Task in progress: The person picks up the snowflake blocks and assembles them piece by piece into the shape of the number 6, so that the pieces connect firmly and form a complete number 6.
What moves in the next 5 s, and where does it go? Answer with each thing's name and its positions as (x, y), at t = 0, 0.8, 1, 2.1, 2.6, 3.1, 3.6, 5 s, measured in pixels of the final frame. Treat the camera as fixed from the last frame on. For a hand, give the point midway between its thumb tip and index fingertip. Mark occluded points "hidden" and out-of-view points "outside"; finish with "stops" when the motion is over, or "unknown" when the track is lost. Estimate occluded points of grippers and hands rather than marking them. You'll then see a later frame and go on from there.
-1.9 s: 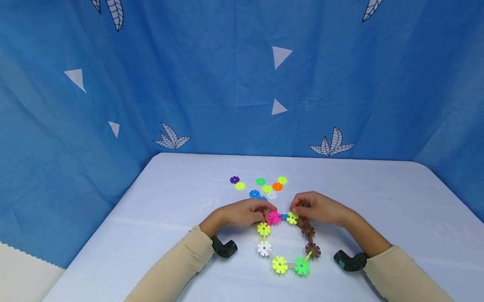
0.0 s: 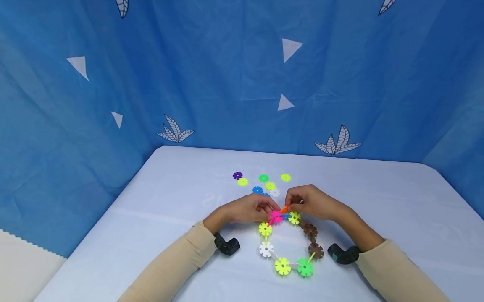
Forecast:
orange snowflake block: (284, 210) (282, 211) (282, 211) (280, 213) (280, 213) (279, 214) (278, 215) (275, 216)
neon yellow snowflake block: (286, 177) (286, 177) (286, 177) (288, 181) (294, 196) (287, 206) (284, 207) (279, 209)
right hand: (288, 212) (284, 216) (284, 212) (288, 182) (294, 195) (288, 206) (285, 207) (281, 209)

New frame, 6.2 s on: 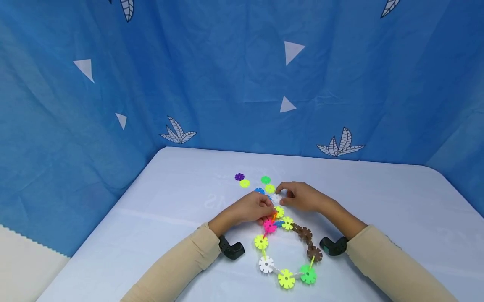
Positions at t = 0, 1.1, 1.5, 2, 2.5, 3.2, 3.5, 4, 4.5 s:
white snowflake block: (277, 199) (283, 206) (282, 207) (279, 209) stops
neon yellow snowflake block: (270, 189) (270, 189) (270, 189) (270, 189) (270, 189) (277, 194) (284, 197) (284, 200) (283, 202)
right hand: (279, 200) (285, 209) (283, 210) (281, 209) (276, 189) (279, 196) (285, 196) (285, 198) (283, 201)

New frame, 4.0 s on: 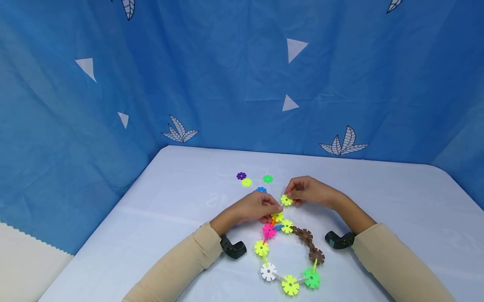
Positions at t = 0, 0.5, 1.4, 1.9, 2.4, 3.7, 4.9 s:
neon yellow snowflake block: (287, 200) (285, 201) (282, 206) stops
green snowflake block: (268, 179) (268, 179) (268, 179) (268, 179) (268, 179) (289, 204) (286, 206)
right hand: (288, 198) (286, 201) (282, 204) (275, 186) (269, 181) (294, 207) (291, 210)

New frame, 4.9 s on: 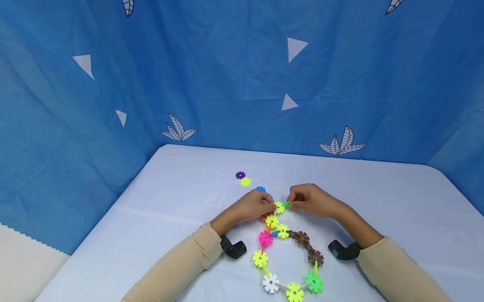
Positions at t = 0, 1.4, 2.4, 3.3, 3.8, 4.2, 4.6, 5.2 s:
blue snowflake block: hidden hidden (274, 195) (290, 196) (293, 199) (292, 203) (290, 205) (287, 206)
blue snowflake block: (260, 189) (260, 189) (267, 188) (283, 185) stops
right hand: (290, 209) (286, 211) (275, 198) (292, 200) (296, 200) (296, 202) (293, 203) (289, 206)

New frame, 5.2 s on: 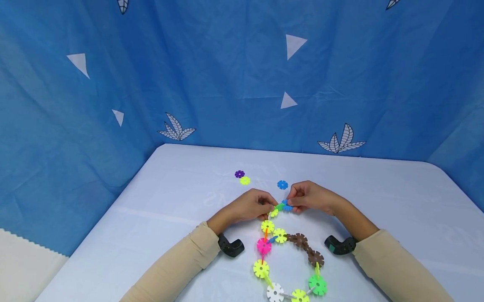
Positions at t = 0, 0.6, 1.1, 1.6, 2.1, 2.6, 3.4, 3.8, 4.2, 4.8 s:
blue snowflake block: (282, 185) (282, 185) (283, 184) (292, 193) (293, 206) (291, 207) (290, 207) (289, 206) (289, 206) (285, 208)
right hand: (289, 205) (286, 199) (284, 186) (297, 196) (300, 210) (298, 212) (296, 212) (296, 211) (295, 211) (291, 212)

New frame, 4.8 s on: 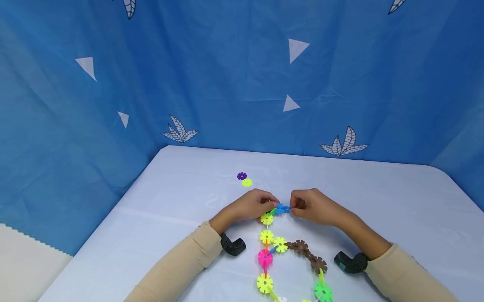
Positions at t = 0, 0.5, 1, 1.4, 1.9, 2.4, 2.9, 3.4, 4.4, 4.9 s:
neon yellow snowflake block: (247, 182) (247, 182) (247, 182) (253, 185) (262, 186) (289, 193) (302, 209) (300, 209) (297, 211) (297, 213)
right hand: (293, 214) (275, 174) (252, 179) (255, 186) (261, 188) (289, 197) (305, 207) (303, 208) (299, 211) (300, 205)

